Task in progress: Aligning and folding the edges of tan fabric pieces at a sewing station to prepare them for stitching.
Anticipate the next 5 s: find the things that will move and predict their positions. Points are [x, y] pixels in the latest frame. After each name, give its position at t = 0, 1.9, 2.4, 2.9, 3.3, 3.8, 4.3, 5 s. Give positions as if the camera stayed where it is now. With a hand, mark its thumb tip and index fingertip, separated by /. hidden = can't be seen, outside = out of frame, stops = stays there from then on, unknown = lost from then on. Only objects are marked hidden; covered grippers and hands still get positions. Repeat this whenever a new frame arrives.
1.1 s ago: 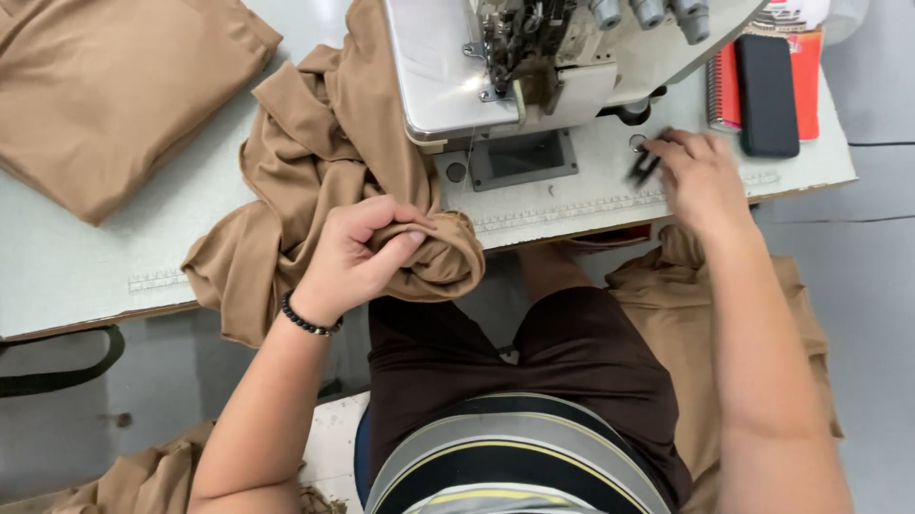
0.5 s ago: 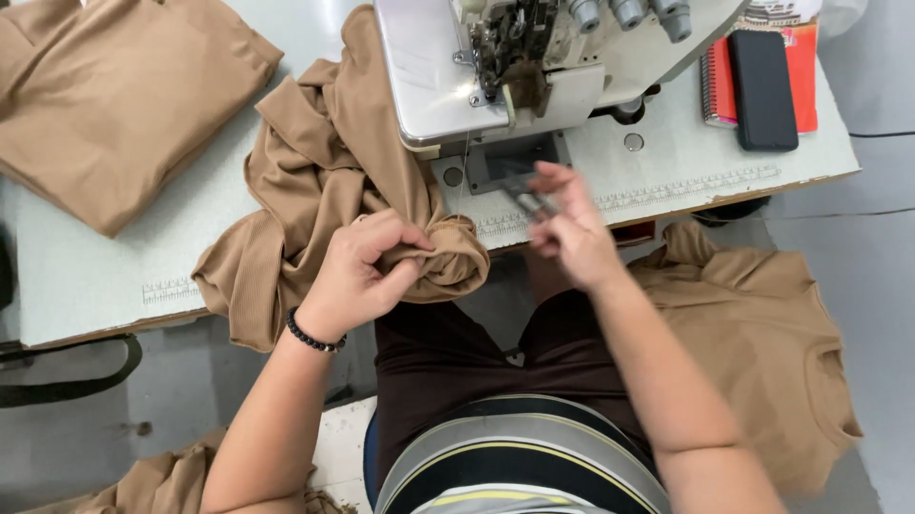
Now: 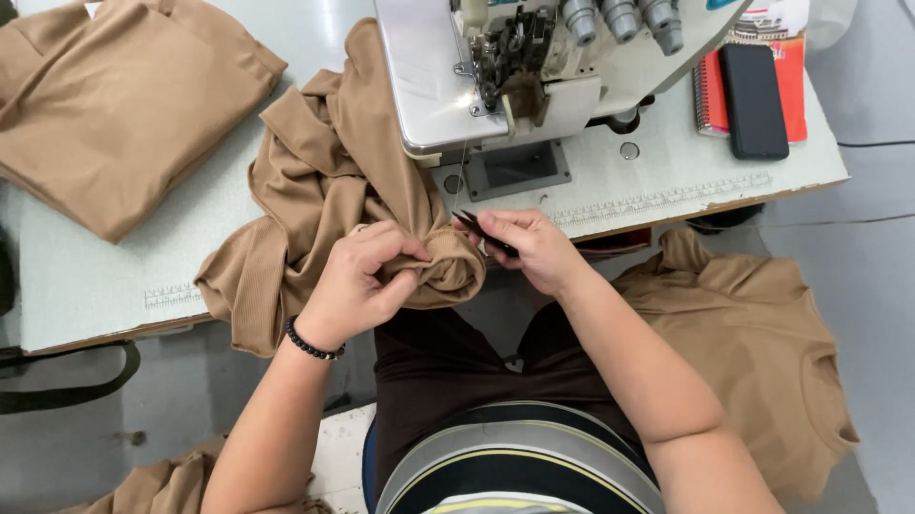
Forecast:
black thread snips: [486, 234] [621, 178] stops
tan shirt: [336, 193] hidden [518, 486] outside [743, 357] [716, 325] stops
tan shirt: hidden hidden hidden hidden hidden [148, 87] [341, 216] [314, 214]

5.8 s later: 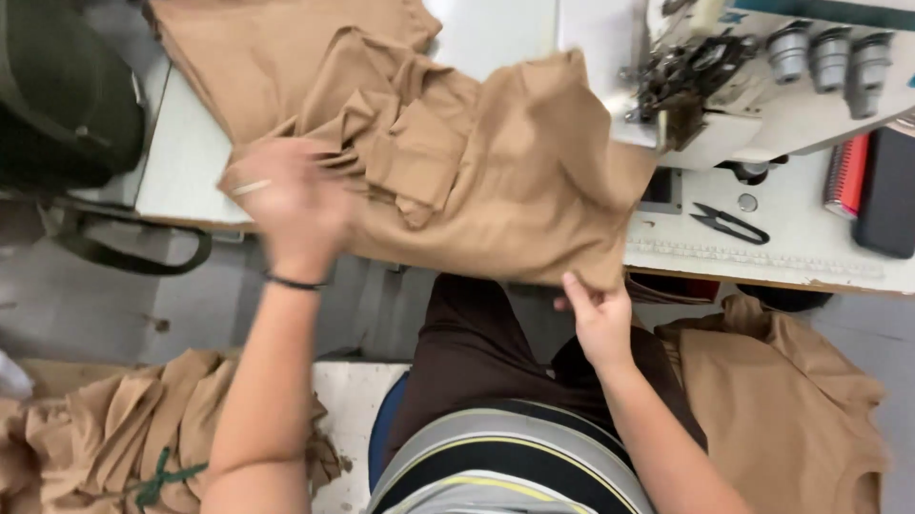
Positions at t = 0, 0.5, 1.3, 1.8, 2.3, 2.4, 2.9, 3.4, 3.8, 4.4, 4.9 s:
tan shirt: [457, 178] [435, 164] [543, 166] [543, 166] [543, 166] [543, 166] [554, 239] [527, 122] [517, 126] [517, 139] [534, 161]
long tan fabric band: [415, 157] [383, 96] [716, 180] [728, 101] [300, 14] [437, 59] hidden hidden hidden hidden hidden
small tan fabric cuffs: hidden hidden [829, 184] [798, 196] [817, 185] [827, 216] stops
left hand: [330, 172]/[314, 141] [354, 75]/[366, 86] [626, 152]/[663, 129] [618, 91]/[660, 43] outside [412, 23]/[429, 14] [580, 126]/[598, 135] outside [611, 190]/[594, 150] outside [613, 11]/[611, 14]
right hand: [573, 268]/[577, 269] [562, 248]/[576, 221] [848, 172]/[798, 157] [828, 208]/[819, 184] [771, 205]/[790, 187] [611, 227]/[622, 214] [606, 262]/[614, 200] [778, 217]/[781, 181] [626, 144]/[650, 143] [630, 274]/[632, 244] [592, 298]/[607, 319]

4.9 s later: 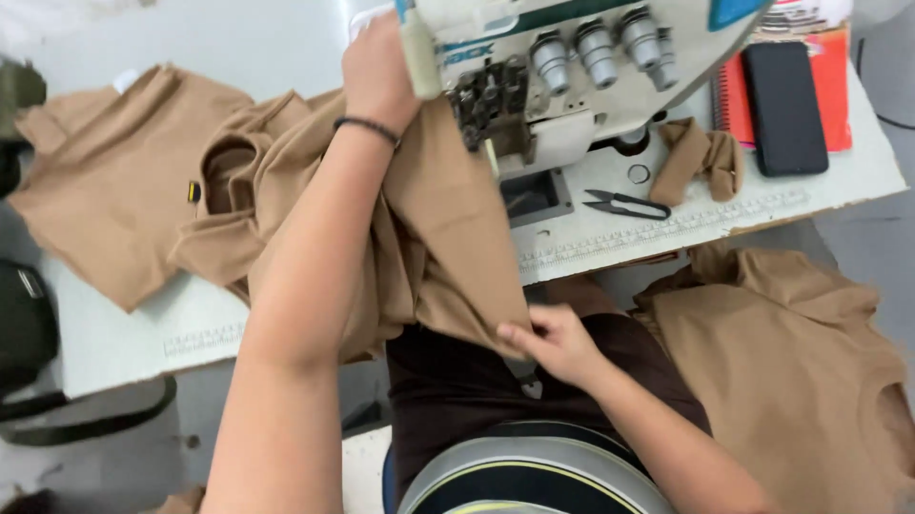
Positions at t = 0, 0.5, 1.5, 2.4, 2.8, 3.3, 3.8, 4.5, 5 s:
tan shirt: [386, 228] [367, 250] [327, 289] [371, 291] [347, 286] [359, 251] [358, 246] [350, 219] [349, 216]
long tan fabric band: hidden hidden [418, 284] [364, 203] [482, 277] [483, 273] [483, 274] [481, 289] [477, 288]
left hand: [412, 50]/[410, 55] [369, 155]/[388, 134] [400, 249]/[381, 242] [240, 196]/[205, 160] [462, 262]/[470, 230] [452, 232]/[450, 216] [457, 232]/[453, 223] [462, 281]/[462, 279] [451, 281]/[460, 278]
right hand: [501, 332]/[525, 345] [510, 310]/[518, 282] [441, 260]/[419, 223] [464, 266]/[462, 196] [483, 251]/[486, 188] [493, 213]/[483, 227] [474, 230]/[500, 219] [479, 267]/[522, 269] [482, 270]/[521, 282]

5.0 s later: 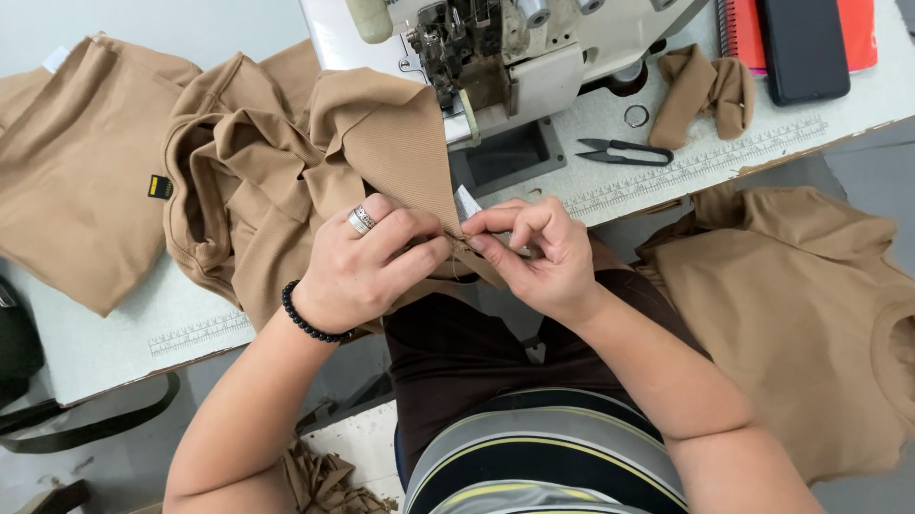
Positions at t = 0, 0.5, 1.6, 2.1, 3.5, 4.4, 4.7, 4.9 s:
tan shirt: [307, 186] [308, 187] [322, 255] [317, 245] [339, 202] [298, 216] stops
long tan fabric band: [465, 257] [459, 260] [464, 254] [473, 248] [448, 195] [451, 185] [453, 189] [444, 195]
left hand: [434, 251]/[445, 247] [432, 242]/[448, 242] [397, 197]/[381, 185] [424, 186]/[393, 182] [393, 63]/[370, 61] [450, 210]/[417, 193] [445, 199]/[429, 191] [421, 195]/[424, 200]
right hand: [471, 236]/[514, 245] [469, 243]/[513, 254] [463, 198]/[503, 220] [469, 195]/[505, 219] [451, 118]/[489, 123] [479, 204]/[492, 192] [468, 212]/[481, 195] [483, 197]/[479, 190]

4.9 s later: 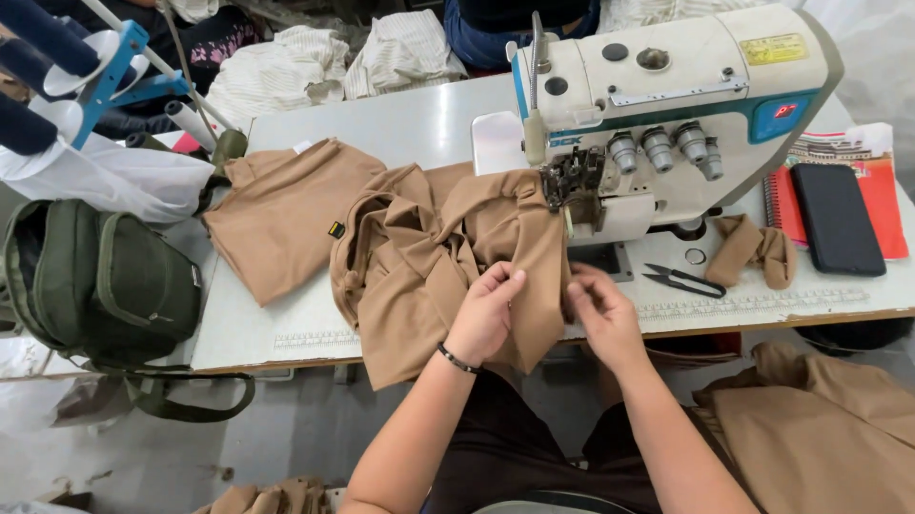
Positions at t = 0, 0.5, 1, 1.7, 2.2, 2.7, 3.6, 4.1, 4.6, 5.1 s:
tan shirt: [429, 271] [441, 270] [458, 267] [453, 269] [452, 270] [445, 265] [421, 257] stops
long tan fabric band: [540, 278] [541, 299] [541, 293] [542, 303] [546, 300] [546, 293] [540, 283] stops
left hand: [523, 274]/[524, 278] [547, 318]/[552, 317] [539, 335]/[551, 345] [532, 333]/[549, 336] [533, 333]/[517, 312] [547, 221]/[546, 215] [538, 183]/[542, 187] [505, 192]/[517, 181] [500, 155]/[499, 161] [505, 149]/[504, 153]
right hand: [571, 285]/[567, 282] [559, 298]/[559, 279] [567, 284]/[564, 285] [563, 285]/[561, 286] [569, 298]/[565, 283] [555, 290]/[570, 295] [562, 259]/[563, 253] [575, 233]/[572, 225] [548, 214]/[549, 221] [571, 204]/[574, 213]

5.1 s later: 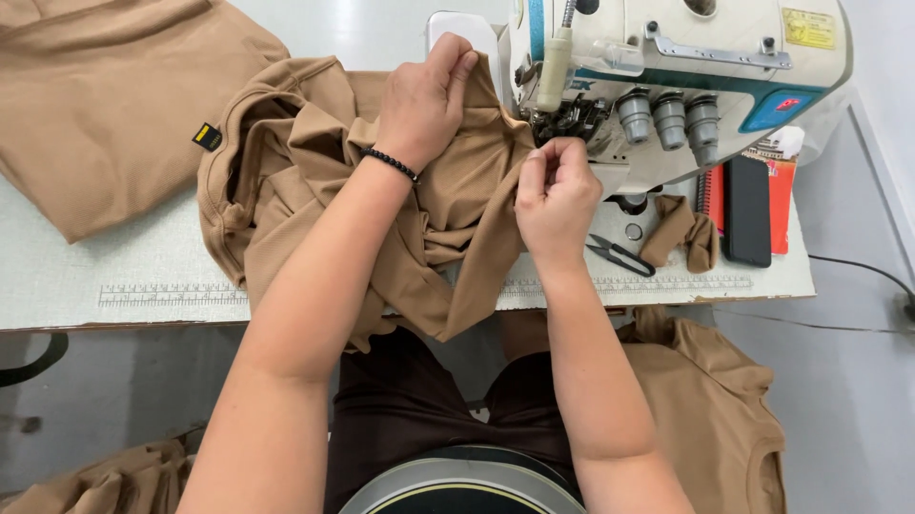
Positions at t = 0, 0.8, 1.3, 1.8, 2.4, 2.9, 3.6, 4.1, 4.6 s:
tan shirt: [343, 193] [357, 199] [368, 242] [343, 256] [369, 198] [375, 203] [353, 249] [372, 252] [373, 251]
long tan fabric band: [489, 243] [536, 250] [280, 376] [463, 270] [470, 170] [465, 206] [330, 401] [346, 397] [339, 402]
left hand: [468, 60]/[464, 64] [410, 335]/[420, 305] [240, 324]/[323, 308] [143, 104]/[173, 103] [342, 230]/[327, 219] [133, 240]/[171, 218] [214, 390]/[233, 379] [280, 377]/[273, 386] [283, 384]/[273, 395]
right hand: [541, 154]/[541, 165] [581, 305]/[585, 278] [360, 366]/[319, 362] [423, 206]/[425, 246] [445, 209]/[444, 196] [474, 253]/[475, 244] [263, 298]/[247, 307] [307, 369]/[296, 366] [310, 383]/[299, 389]

